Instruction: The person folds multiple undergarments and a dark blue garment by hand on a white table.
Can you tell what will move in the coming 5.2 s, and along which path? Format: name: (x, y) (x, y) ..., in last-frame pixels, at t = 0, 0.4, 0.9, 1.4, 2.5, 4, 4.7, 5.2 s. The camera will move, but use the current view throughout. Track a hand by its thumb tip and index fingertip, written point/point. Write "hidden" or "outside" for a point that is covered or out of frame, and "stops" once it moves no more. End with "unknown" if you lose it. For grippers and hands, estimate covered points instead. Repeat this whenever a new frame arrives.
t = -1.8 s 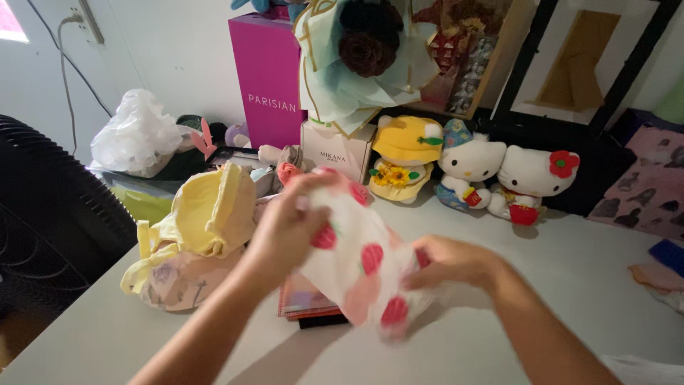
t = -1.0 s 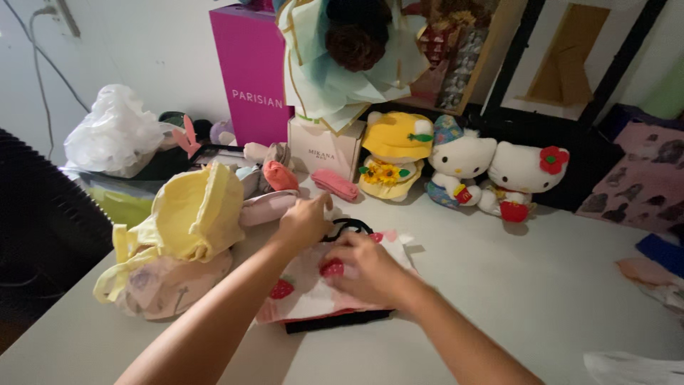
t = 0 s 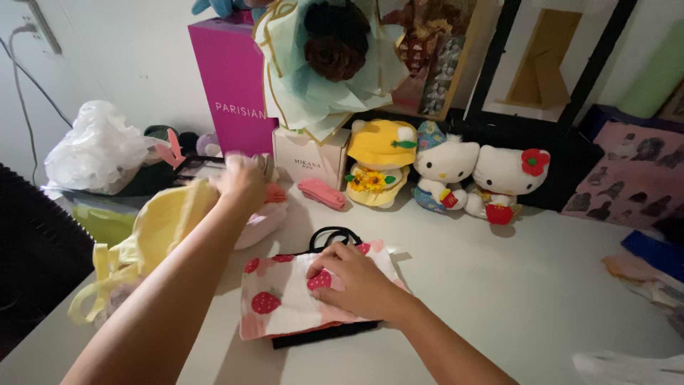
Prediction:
rolled white garment: (236, 166) (235, 168) (230, 163) hidden hidden (216, 172) stops
rolled coral garment: (274, 194) (274, 194) (285, 191) (254, 144) (251, 167) stops
rolled pale pink garment: (264, 222) (264, 222) (264, 222) (264, 222) (264, 222) (249, 129) (251, 139) (251, 139)
rolled bright pink garment: (322, 194) (322, 194) (322, 194) (322, 194) (322, 194) (322, 194) (319, 147) (185, 139)
left hand: (263, 170)/(250, 159) (276, 207)/(276, 167) (289, 212)/(269, 182) (260, 170)/(235, 134) (252, 173)/(234, 147) (262, 161)/(258, 138) (307, 159)/(314, 152) (231, 128)/(210, 119)

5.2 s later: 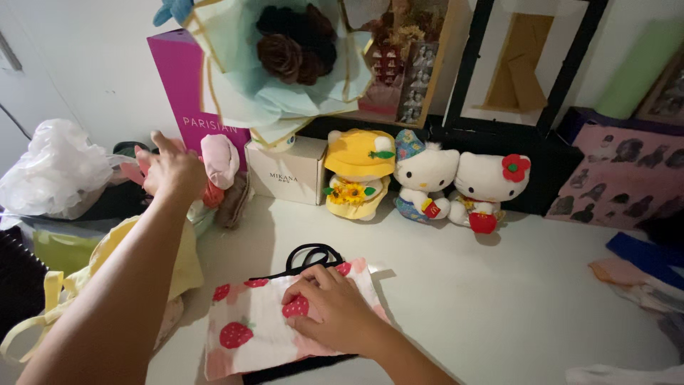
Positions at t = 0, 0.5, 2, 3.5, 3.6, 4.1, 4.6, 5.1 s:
strawberry-print garment: (284, 319) (285, 319) (279, 246) stops
rolled bright pink garment: (144, 163) (160, 176) (188, 176) stops
white underwear with gray waistband: (622, 375) (622, 375) (622, 375) outside outside outside outside outside
left hand: (196, 148)/(173, 140) (218, 168)/(191, 160) (394, 235)/(396, 214) (535, 292)/(537, 295) (547, 292)/(555, 292) outside/(588, 373) outside (508, 336)/(509, 332)
right hand: (292, 326)/(289, 304) (296, 377)/(275, 331) (383, 272)/(381, 256) outside/(616, 365) outside (579, 308)/(535, 316) (581, 310)/(563, 323) (582, 338)/(550, 331)

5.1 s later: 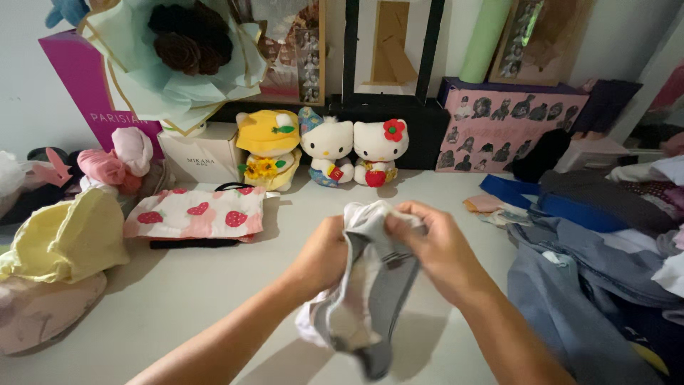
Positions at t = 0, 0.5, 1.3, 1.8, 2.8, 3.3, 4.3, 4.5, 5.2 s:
white underwear with gray waistband: (363, 287) (344, 277) outside outside hidden hidden hidden hidden hidden
rolled pale mint garment: (554, 258) (554, 258) (554, 258) (554, 258) (554, 258) (538, 238) (90, 123) (117, 155) (121, 148)
left hand: (364, 239)/(368, 238) (355, 237)/(358, 242) outside outside (506, 278)/(510, 269) (517, 267)/(518, 229) (93, 129)/(73, 120) (122, 161)/(107, 152) (311, 208)/(304, 183)
right hand: (387, 219)/(378, 224) (395, 208)/(368, 204) outside outside (570, 279)/(579, 273) (537, 251)/(554, 228) (350, 230)/(339, 233) (343, 227)/(332, 232) (377, 222)/(366, 216)

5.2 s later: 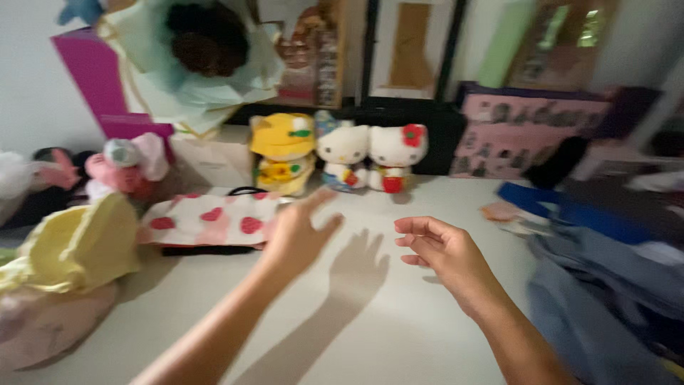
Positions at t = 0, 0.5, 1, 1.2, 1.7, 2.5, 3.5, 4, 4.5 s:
left hand: (341, 219)/(334, 193) (494, 307)/(485, 280) (504, 310)/(504, 296) (490, 302)/(492, 290) (457, 281)/(460, 272) (590, 281)/(595, 254) outside outside outside
right hand: (411, 236)/(398, 229) (683, 258)/(677, 244) outside outside (520, 229)/(528, 226) outside outside outside outside

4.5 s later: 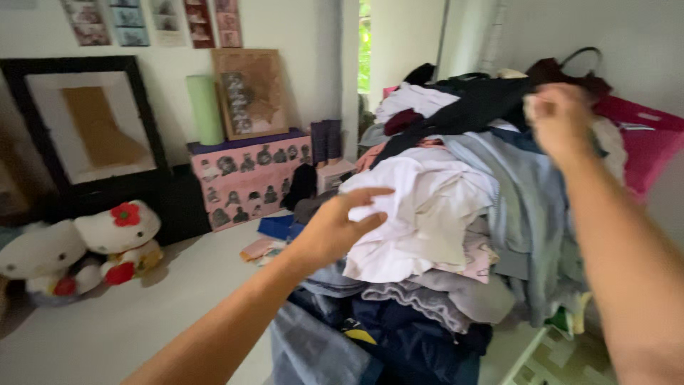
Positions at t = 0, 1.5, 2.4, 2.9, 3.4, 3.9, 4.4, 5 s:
beige underwear: (593, 134) outside outside (77, 355) outside outside outside outside
left hand: (384, 219)/(390, 194) outside outside outside (92, 322)/(51, 268) outside/(8, 349) outside outside
right hand: (540, 101)/(542, 97) (163, 295)/(158, 302) (212, 263)/(195, 271) (187, 260)/(179, 246) (130, 243)/(119, 224) (47, 355)/(27, 351) (187, 356)/(178, 327) (194, 274)/(189, 268)

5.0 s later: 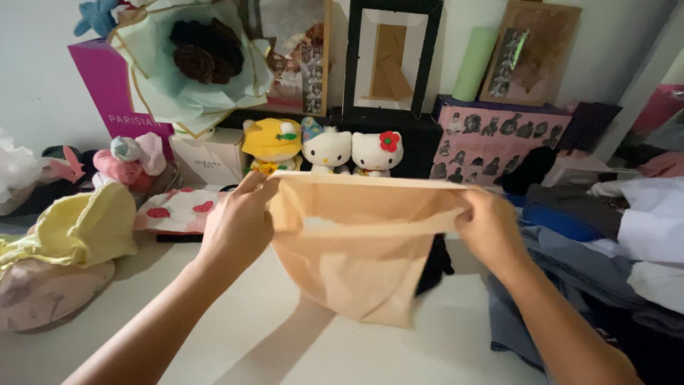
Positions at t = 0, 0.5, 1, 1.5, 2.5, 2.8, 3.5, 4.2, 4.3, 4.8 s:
beige underwear: (358, 246) (357, 235) (347, 236) (330, 257) (340, 292) (340, 291) (348, 276) (338, 278) (338, 281) (336, 284)
left hand: (263, 206)/(283, 183) (236, 200)/(266, 189) (236, 180)/(226, 168) (209, 171)/(212, 177) (235, 345)/(238, 336) (241, 345)/(245, 334) (232, 200)/(233, 194) (229, 312)/(233, 306) (233, 329)/(237, 325) (231, 321)/(232, 327)
right hand: (467, 207)/(465, 200) (483, 199)/(462, 193) (479, 193)/(463, 192) (489, 178)/(490, 185) (441, 342)/(440, 330) (449, 340)/(433, 328) (469, 204)/(469, 206) (445, 325)/(445, 317) (442, 339)/(439, 332) (437, 327)/(441, 331)

